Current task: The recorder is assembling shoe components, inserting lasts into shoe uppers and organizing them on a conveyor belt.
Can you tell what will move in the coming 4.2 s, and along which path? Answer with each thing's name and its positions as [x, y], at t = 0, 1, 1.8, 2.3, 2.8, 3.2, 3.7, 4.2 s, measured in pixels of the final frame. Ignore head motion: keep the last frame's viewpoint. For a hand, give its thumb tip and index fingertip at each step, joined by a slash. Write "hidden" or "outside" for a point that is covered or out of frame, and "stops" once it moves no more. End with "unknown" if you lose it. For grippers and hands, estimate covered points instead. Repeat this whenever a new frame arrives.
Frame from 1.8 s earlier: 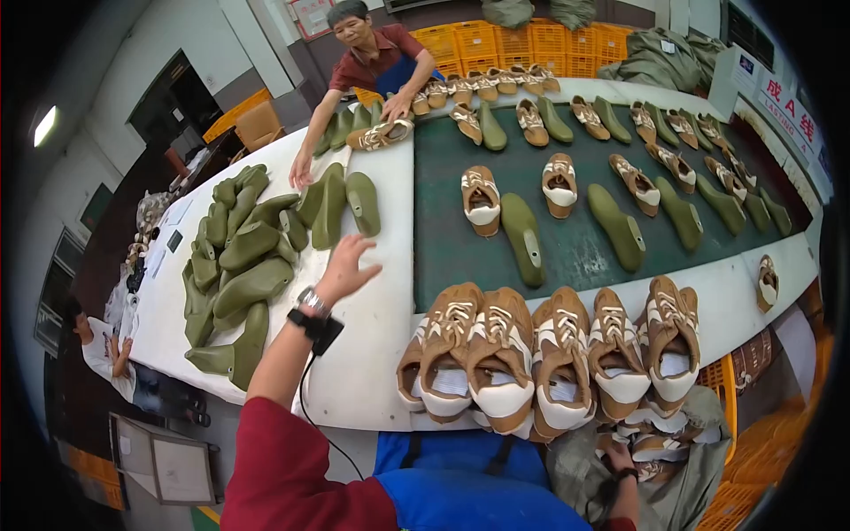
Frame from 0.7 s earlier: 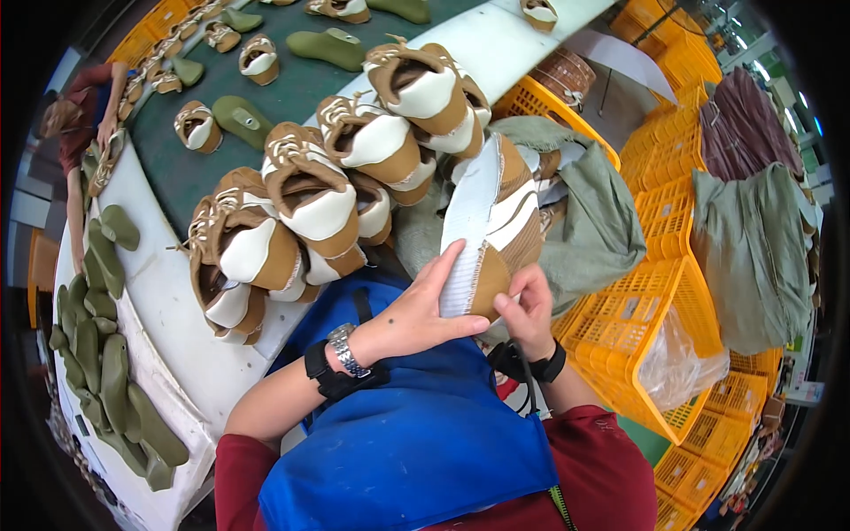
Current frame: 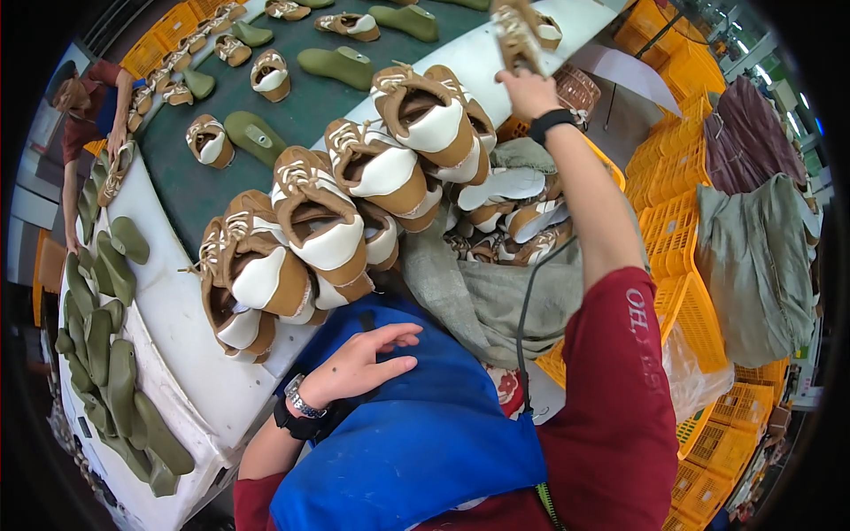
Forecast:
brown and white shoe upper: [519, 37] [508, 77] stops
brown and white shoe upper: [422, 113] [422, 113] [453, 110] [420, 127] stops
brown and white shoe upper: [465, 133] [482, 77] [499, 105] stops
brown and white shoe upper: hidden hidden [525, 173] [494, 189] [518, 196] [569, 104] [451, 88] [451, 88]
left hand: [412, 365]/[418, 330] [425, 347]/[426, 320] [427, 348]/[428, 322] [420, 349]/[420, 324] [408, 359]/[414, 329] [399, 373]/[405, 343] [394, 368]/[396, 339] [402, 360]/[402, 333]
right hand: [519, 96]/[501, 82] [502, 103]/[504, 92] [496, 151]/[473, 151] [469, 194]/[449, 213] [514, 207]/[506, 203] [562, 181]/[585, 148] [522, 108]/[511, 103] [498, 215]/[493, 213]

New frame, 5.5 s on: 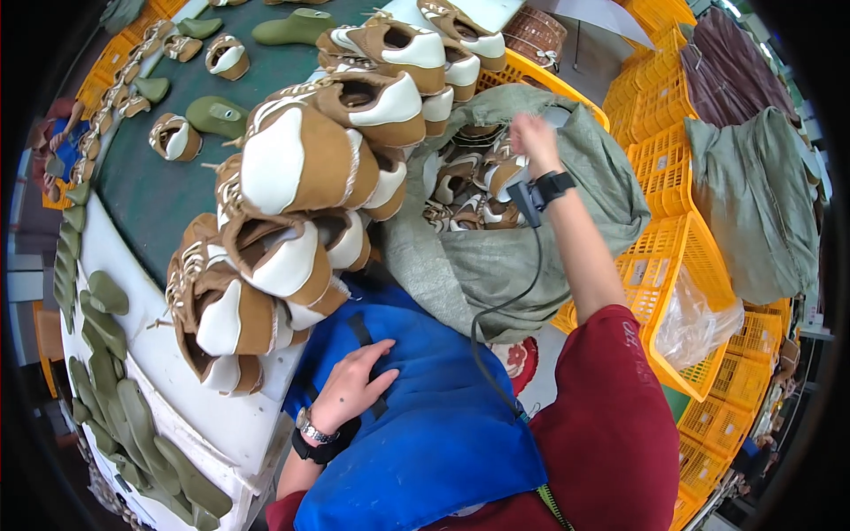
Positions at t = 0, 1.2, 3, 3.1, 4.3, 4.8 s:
brown and white shoe upper: hidden [461, 290] [184, 372] stops
brown and white shoe upper: hidden hidden hidden hidden [552, 207] outside
gray-green woven sack: [511, 212] [511, 212] [517, 228] [513, 227] [488, 238] [480, 225]
left hand: [394, 375]/[391, 343] [445, 380]/[422, 361] [460, 343]/[452, 316] [439, 335]/[425, 319] [429, 338]/[432, 325] [426, 343]/[428, 323]
right hand: [511, 119]/[507, 128] [511, 335]/[457, 269] [533, 251]/[519, 250] [543, 239]/[525, 239] [649, 216]/[616, 198] outside

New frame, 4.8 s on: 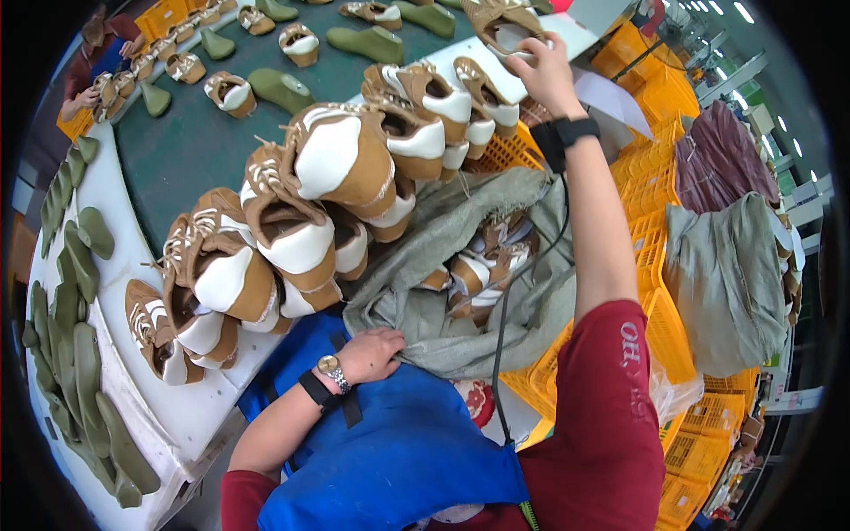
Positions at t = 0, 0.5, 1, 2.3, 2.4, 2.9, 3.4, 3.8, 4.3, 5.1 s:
brown and white shoe upper: [506, 27] [467, 84] stops
brown and white shoe upper: hidden [473, 273] [481, 246] [58, 334] [49, 320] [39, 182] stops
brown and white shoe upper: hidden hidden hidden hidden hidden hidden hidden [451, 292] [452, 261] [45, 217]
gray-green woven sack: [462, 272] [476, 271] [470, 282] [478, 278] stops
left hand: [395, 366]/[400, 347] [411, 359]/[418, 328] [416, 337]/[420, 307] [149, 407]/[117, 362] [93, 350]/[81, 325] [86, 243]/[79, 232] [284, 430]/[292, 389] [421, 346]/[428, 319] [451, 290]/[446, 275] unknown
right hand: [506, 62]/[516, 51] [480, 243]/[486, 240] [467, 322]/[472, 300] [476, 230]/[485, 191] [516, 208]/[517, 191] [483, 262]/[486, 263] [413, 276]/[420, 267] [461, 282]/[470, 271] [499, 257]/[508, 231] [481, 293]/[482, 293]

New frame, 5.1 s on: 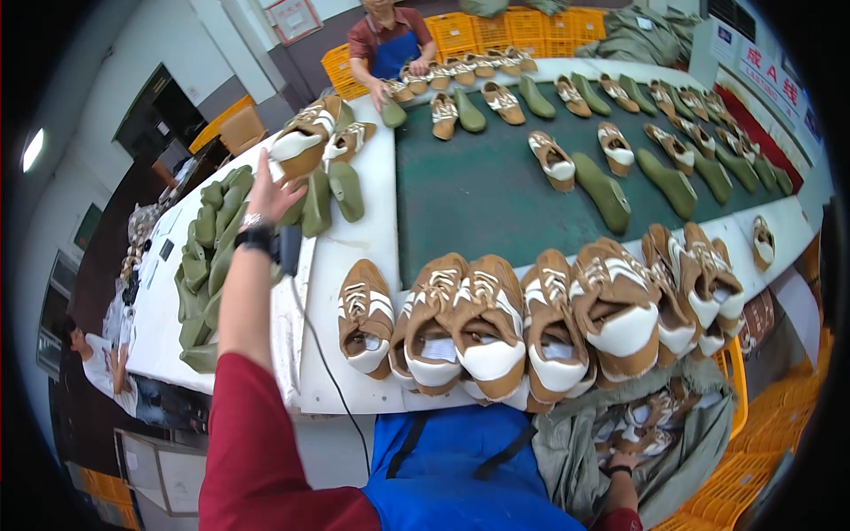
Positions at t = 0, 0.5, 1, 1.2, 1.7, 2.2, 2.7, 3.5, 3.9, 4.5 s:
brown and white shoe upper: [304, 137] [352, 146] [352, 146] [352, 146] [352, 146] [352, 146] hidden hidden hidden hidden
brown and white shoe upper: hidden [649, 430] [673, 452] [662, 445] [641, 437] [339, 248] [380, 196] [442, 129] hidden hidden
brown and white shoe upper: hidden hidden hidden hidden hidden hidden hidden hidden [708, 414] [596, 316]
left hand: [268, 155]/[286, 165] [437, 370]/[461, 345] [601, 470]/[623, 431] [583, 439]/[597, 436] [521, 460]/[561, 408] [309, 250]/[336, 238] [314, 212]/[326, 208] [289, 304]/[294, 287] [312, 310]/[326, 287] [361, 420]/[379, 343]
right hand: [614, 455]/[614, 456] [652, 459]/[662, 447] [664, 498]/[677, 475] [660, 520]/[696, 479] outside/[726, 480] [613, 426]/[630, 386] [653, 424]/[653, 417] [580, 411]/[581, 408] [707, 456]/[698, 434] [516, 462]/[545, 420]

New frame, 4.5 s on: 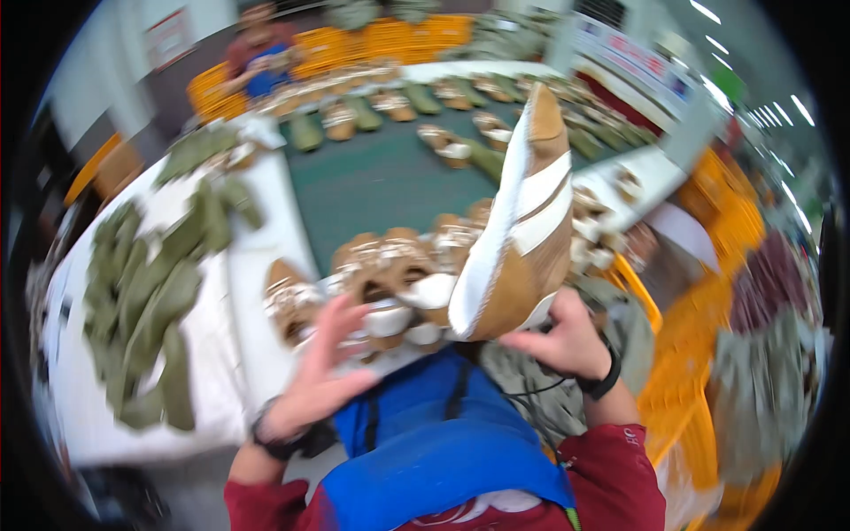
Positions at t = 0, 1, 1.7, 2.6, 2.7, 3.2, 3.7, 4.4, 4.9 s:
brown and white shoe upper: [526, 240] [526, 240] [526, 240] [526, 240] [526, 240] [525, 207] [539, 327] [546, 346] [627, 311]
brown and white shoe upper: [518, 219] [260, 126] [260, 126] [260, 126] [260, 126] [260, 126] hidden hidden hidden
green plastic shoe last: [240, 200] [247, 200] [325, 165] [447, 174] stops
green plastic shoe last: [212, 215] [225, 214] [265, 216] [339, 197] [346, 197] [356, 194] stops
left hand: [365, 366]/[349, 298] [240, 236]/[216, 233] [257, 228]/[254, 225] [354, 228]/[352, 208] [355, 224]/[355, 202] [366, 337]/[373, 294] [428, 391]/[440, 358] [436, 401]/[442, 376] [426, 398]/[430, 376]
right hand: [506, 346]/[511, 304] [257, 202]/[258, 194] [331, 147]/[336, 156] [455, 159]/[456, 154] [462, 149]/[462, 147] [459, 312]/[442, 291] [525, 196]/[515, 199] [539, 337]/[536, 344] [639, 326]/[630, 319]

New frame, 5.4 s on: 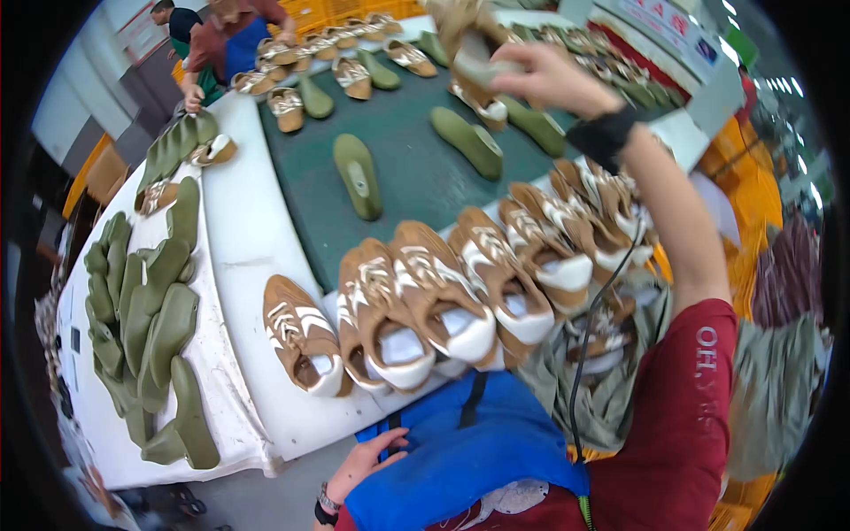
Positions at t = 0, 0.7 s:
brown and white shoe upper: [471, 40] [365, 119]
right hand: [494, 87]/[495, 69] [480, 79]/[464, 68]

